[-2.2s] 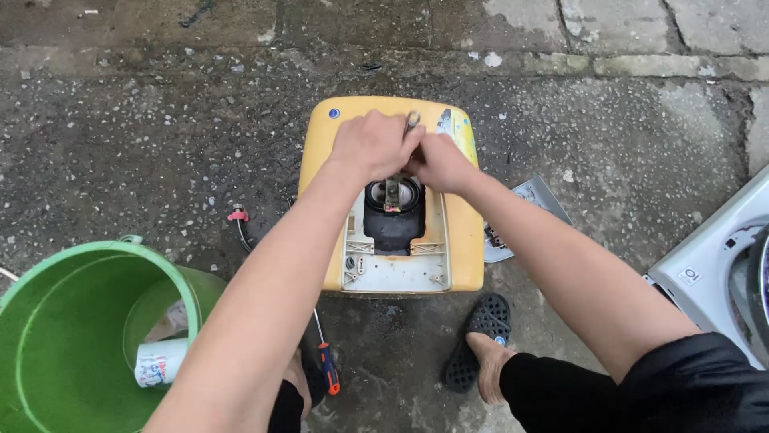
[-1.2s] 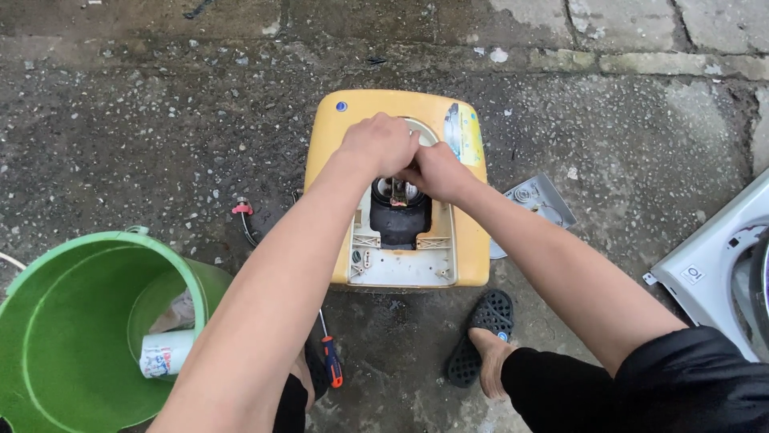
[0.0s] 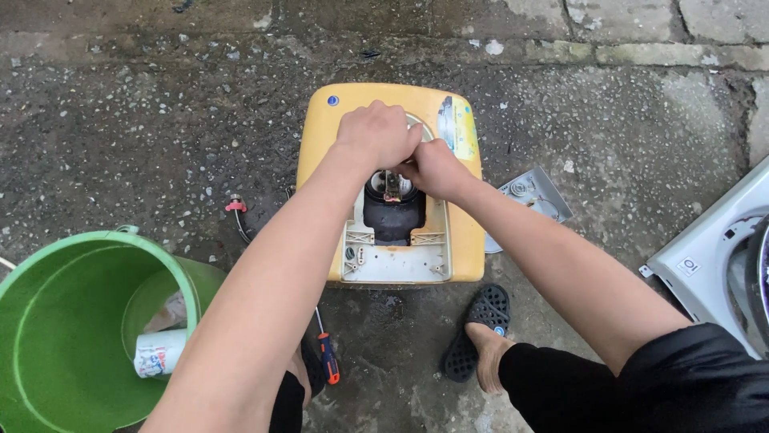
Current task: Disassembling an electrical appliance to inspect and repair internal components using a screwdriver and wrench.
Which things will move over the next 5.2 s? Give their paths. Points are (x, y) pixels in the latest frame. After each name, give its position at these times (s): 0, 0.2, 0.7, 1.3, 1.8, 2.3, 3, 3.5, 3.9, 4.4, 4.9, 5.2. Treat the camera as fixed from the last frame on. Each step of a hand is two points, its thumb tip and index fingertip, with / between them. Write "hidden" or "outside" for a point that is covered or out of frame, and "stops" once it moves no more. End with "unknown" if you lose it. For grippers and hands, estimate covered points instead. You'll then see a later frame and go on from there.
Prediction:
silver combination wrench: hidden hidden hidden hidden hidden hidden hidden (388, 123) (343, 109) (318, 164) (309, 164) (309, 165)
left hand: (420, 125)/(395, 132) (411, 127)/(391, 135) (416, 128)/(388, 139) (420, 125)/(388, 138) (421, 124)/(390, 134) (408, 122)/(387, 133) (412, 123)/(385, 137) (394, 117)/(374, 134) (333, 119)/(340, 130) (317, 190)/(316, 194) stops
right hand: (398, 167)/(401, 165) (395, 166)/(398, 164) (392, 169)/(396, 165) (395, 167)/(394, 161) (396, 168)/(395, 164) (391, 167)/(395, 163) (392, 166)/(392, 161) (388, 165)/(398, 144) (421, 212)/(477, 154) (435, 206)/(473, 143) (432, 197)/(471, 146) (471, 175)/(480, 170)

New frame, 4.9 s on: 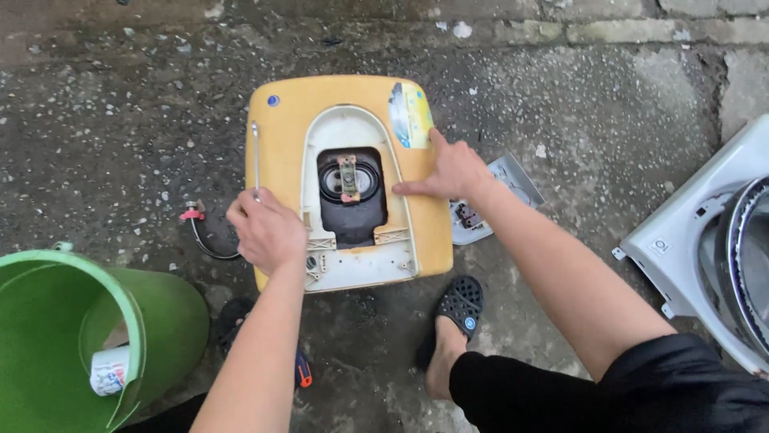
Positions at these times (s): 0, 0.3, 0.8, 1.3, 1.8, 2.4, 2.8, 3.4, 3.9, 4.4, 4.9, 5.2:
silver combination wrench: (256, 165) (255, 166) (263, 164) (267, 162) (270, 160) (270, 158) (262, 162) (296, 71) (261, 63) (241, 42) (249, 51) (253, 52)
grey plastic cover panel: (493, 201) (493, 201) (493, 201) (488, 189) (491, 191) (523, 164) (544, 104) (377, 168) (366, 172) (351, 178) (352, 189) (349, 197)
dark brown thermostat with wires: (470, 214) (470, 214) (470, 214) (474, 212) (477, 213) (516, 179) (535, 119) (391, 175) (385, 182) (376, 186) (371, 197) (369, 205)
left hand: (260, 191)/(260, 198) (259, 192)/(260, 197) (265, 193)/(267, 197) (269, 190)/(268, 194) (270, 189)/(271, 193) (271, 188)/(273, 191) (247, 187)/(263, 192) (241, 122)/(304, 119) (208, 125)/(279, 117) (189, 112)/(266, 102) (192, 113)/(273, 105) (197, 111)/(275, 103)
right hand: (388, 193)/(431, 136) (430, 168)/(443, 161) (476, 245)/(477, 248) (463, 237)/(471, 248) (462, 244)/(471, 250) (518, 213)/(516, 213) (551, 169)/(551, 165) (423, 220)/(421, 210) (418, 227)/(434, 182) (410, 232)/(423, 188) (404, 239)/(411, 205) (404, 240)/(413, 236)

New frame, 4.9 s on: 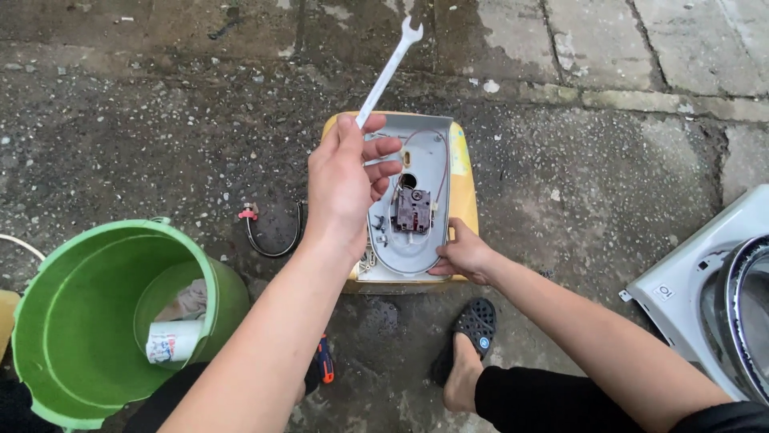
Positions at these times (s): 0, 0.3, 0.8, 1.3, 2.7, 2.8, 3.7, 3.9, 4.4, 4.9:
silver combination wrench: (380, 87) (382, 88) (391, 94) (407, 95) (426, 192) (427, 189) hidden hidden (395, 170) (384, 209)
dark brown thermostat with wires: (412, 209) (410, 216) (409, 226) (410, 225) (460, 201) (462, 200) (447, 195) (447, 190) (450, 183) (453, 180)
left hand: (339, 120)/(383, 122) (343, 119)/(384, 121) (350, 125)/(394, 127) (366, 127)/(409, 130) (469, 184)/(457, 164) (468, 180)/(457, 161) (419, 144)/(440, 153) (430, 146)/(435, 151) (438, 148)/(423, 143) (408, 153)/(417, 157)
right hand: (436, 248)/(443, 222) (437, 248)/(443, 247) (433, 246)/(427, 204) (409, 258)/(419, 204) (456, 226)/(482, 165) (455, 241)/(495, 167) (494, 166)/(483, 161) (469, 179)/(455, 164) (469, 177)/(469, 155) (495, 163)/(470, 157)

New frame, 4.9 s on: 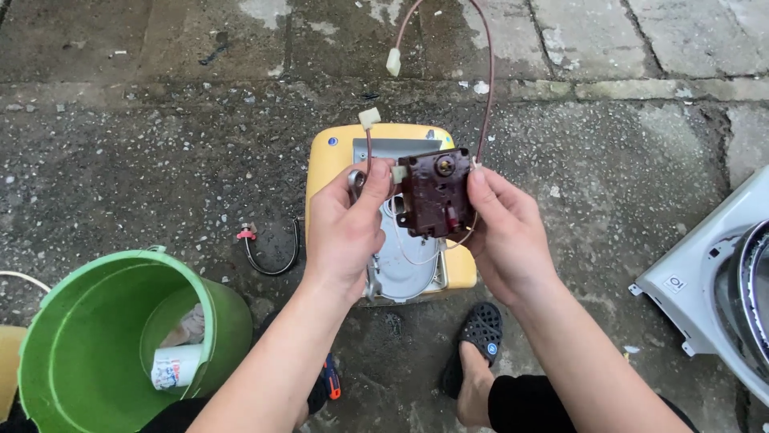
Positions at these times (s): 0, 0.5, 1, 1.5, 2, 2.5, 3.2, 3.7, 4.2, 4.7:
silver combination wrench: (363, 229) (371, 209) (368, 202) (321, 189) (319, 185) (347, 248) (343, 252) (347, 250) (349, 238) (343, 231)
grey plastic cover panel: (399, 221) (399, 221) (399, 221) (399, 221) (402, 225) (409, 223) (449, 202) (402, 222) (404, 226) (409, 222)
dark brown thermostat with wires: (435, 192) (455, 189) (422, 195) (376, 178) (375, 176) (378, 176) (371, 169) (375, 172) (384, 167) (375, 162)
left hand: (382, 171)/(394, 173) (420, 187)/(411, 169) (423, 192)/(396, 166) (370, 158)/(368, 163) (357, 153)/(356, 170) (360, 147)/(360, 176) (349, 144)/(351, 174) (358, 146)/(364, 168) (362, 150)/(370, 156) (355, 147)/(364, 154)
right hand: (473, 173)/(450, 167) (492, 170)/(466, 161) (461, 181)/(441, 174) (450, 207)/(471, 184) (440, 223)/(448, 217) (453, 228)/(453, 225) (489, 214)/(489, 209) (442, 224)/(451, 212) (364, 234)/(367, 218) (381, 197)/(375, 192)

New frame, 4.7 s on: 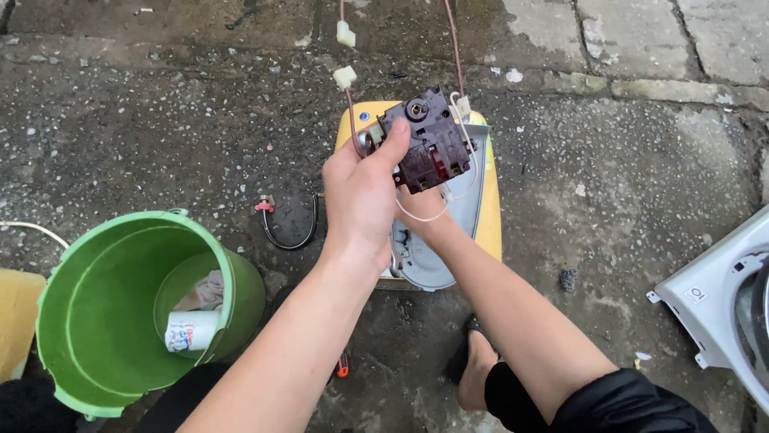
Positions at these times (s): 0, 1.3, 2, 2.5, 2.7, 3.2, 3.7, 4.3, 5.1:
silver combination wrench: (382, 210) hidden (378, 153) (380, 208) (394, 216) (394, 211) (390, 217) (384, 214) (385, 201)
grey plastic cover panel: (437, 209) (437, 224) (437, 224) (438, 207) (461, 197) (541, 195) (513, 242) (503, 253) (518, 234)
dark brown thermostat with wires: (424, 141) (443, 167) (422, 164) (424, 146) (442, 157) (420, 227) stops
left hand: (406, 121)/(412, 131) (437, 139)/(405, 112) (413, 135)/(407, 120) (388, 120)/(391, 112) (412, 132)/(414, 124) (414, 208)/(402, 200) (402, 218)/(396, 211) (398, 217)/(383, 191) (403, 214)/(405, 207)
right hand: (410, 181)/(403, 176) (481, 126)/(457, 129) (439, 136)/(469, 80) (475, 209)/(480, 211) (501, 201)/(503, 205) (568, 215)/(569, 219) (538, 252)/(538, 258) (527, 262)/(531, 264) (509, 238)/(508, 224)

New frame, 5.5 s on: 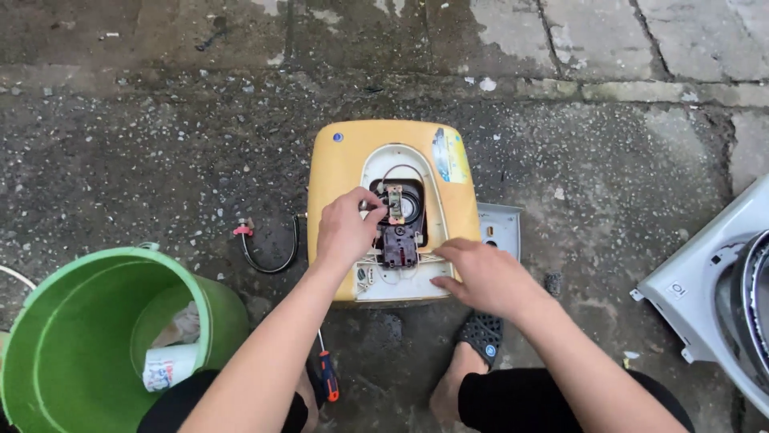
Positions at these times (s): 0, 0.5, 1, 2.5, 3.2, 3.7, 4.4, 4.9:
silver combination wrench: (364, 210) (365, 214) (380, 197) (389, 194) (390, 196) (384, 195) (343, 255) (336, 258)
left hand: (381, 214)/(378, 209) (389, 210)/(396, 202) (396, 196)/(402, 186) (411, 193)/(417, 182) (403, 199)/(407, 187) (395, 204)/(399, 193) (389, 217)/(393, 215) (377, 229)/(388, 220)
right hand: (436, 281)/(437, 257) (428, 269)/(426, 239) (422, 265)/(418, 224) (428, 198)/(427, 195) (429, 207)/(429, 186) (428, 209)/(426, 180) (412, 225)/(402, 217) (409, 225)/(398, 222)

